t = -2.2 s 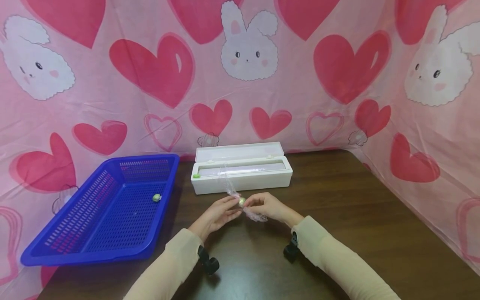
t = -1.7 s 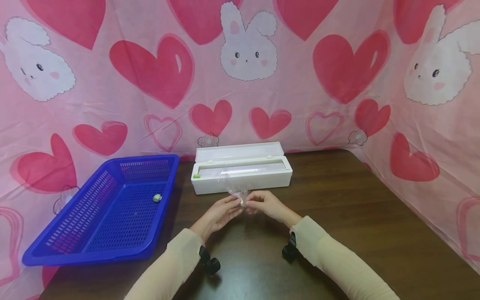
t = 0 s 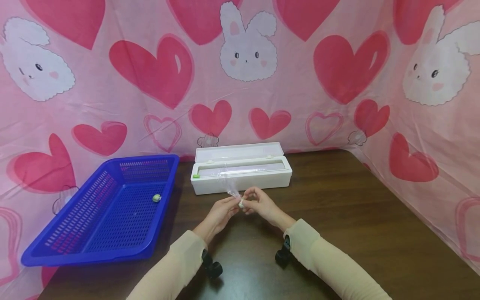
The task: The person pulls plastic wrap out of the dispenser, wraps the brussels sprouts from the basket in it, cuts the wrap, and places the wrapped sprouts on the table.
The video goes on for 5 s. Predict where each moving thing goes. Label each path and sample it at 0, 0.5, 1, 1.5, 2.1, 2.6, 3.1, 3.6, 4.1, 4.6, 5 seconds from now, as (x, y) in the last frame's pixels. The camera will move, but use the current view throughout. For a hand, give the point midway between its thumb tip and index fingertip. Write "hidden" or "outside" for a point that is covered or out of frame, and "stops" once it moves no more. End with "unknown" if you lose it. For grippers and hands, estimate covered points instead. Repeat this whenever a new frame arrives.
left hand: (241, 199) (239, 200) (240, 196) (239, 198) (245, 202) (247, 205) (248, 207) (245, 206) (247, 207) (244, 203) (242, 202)

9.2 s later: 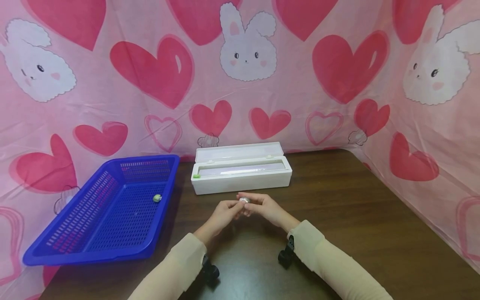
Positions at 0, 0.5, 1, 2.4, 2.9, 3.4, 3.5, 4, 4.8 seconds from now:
left hand: (245, 208) (249, 206) (245, 203) (249, 205) (245, 197) (243, 194) stops
right hand: (242, 202) (242, 199) (239, 202) (244, 197) (245, 196) (245, 196) (244, 196) (244, 192) (246, 189)

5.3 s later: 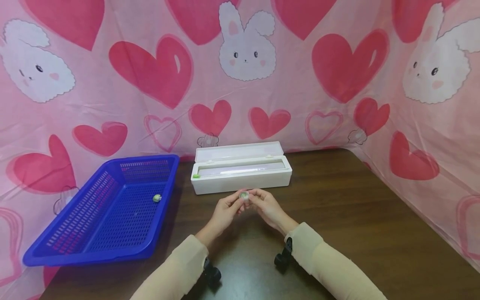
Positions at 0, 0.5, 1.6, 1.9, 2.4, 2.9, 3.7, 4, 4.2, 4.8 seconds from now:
brussels sprout in plastic wrap: (245, 196) (246, 194) (246, 196) (247, 196) (246, 201) (246, 202) (248, 195) (252, 190) (255, 188) (270, 180)
left hand: (245, 195) (244, 195) (243, 195) (246, 200) (245, 203) (244, 204) (242, 191) (237, 185) (234, 179) (222, 168)
right hand: (246, 197) (249, 193) (245, 197) (245, 198) (243, 201) (243, 201) (246, 195) (249, 191) (253, 189) (268, 182)

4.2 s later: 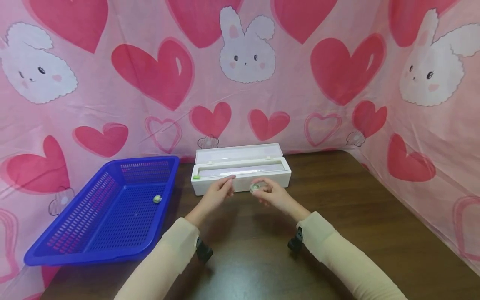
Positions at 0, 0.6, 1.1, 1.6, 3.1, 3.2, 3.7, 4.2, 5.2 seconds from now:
brussels sprout in plastic wrap: (255, 188) (269, 180) (282, 176) (293, 176) (303, 192) stops
left hand: (233, 180) (222, 169) (213, 165) (206, 166) (202, 176) stops
right hand: (252, 189) (267, 182) (281, 176) (293, 176) (303, 193) (303, 193) (306, 192) (305, 178) (279, 166)

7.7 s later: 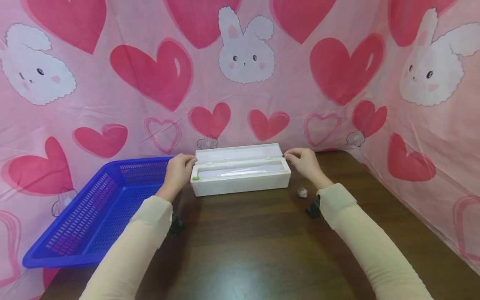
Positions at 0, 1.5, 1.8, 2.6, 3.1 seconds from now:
clear plastic wrap sheet: (241, 167) (241, 167) (242, 171) (247, 195) (248, 208)
left hand: (194, 159) (189, 160) (188, 166) (206, 206) (208, 234)
right hand: (286, 155) (296, 157) (298, 163) (299, 193) (300, 212)

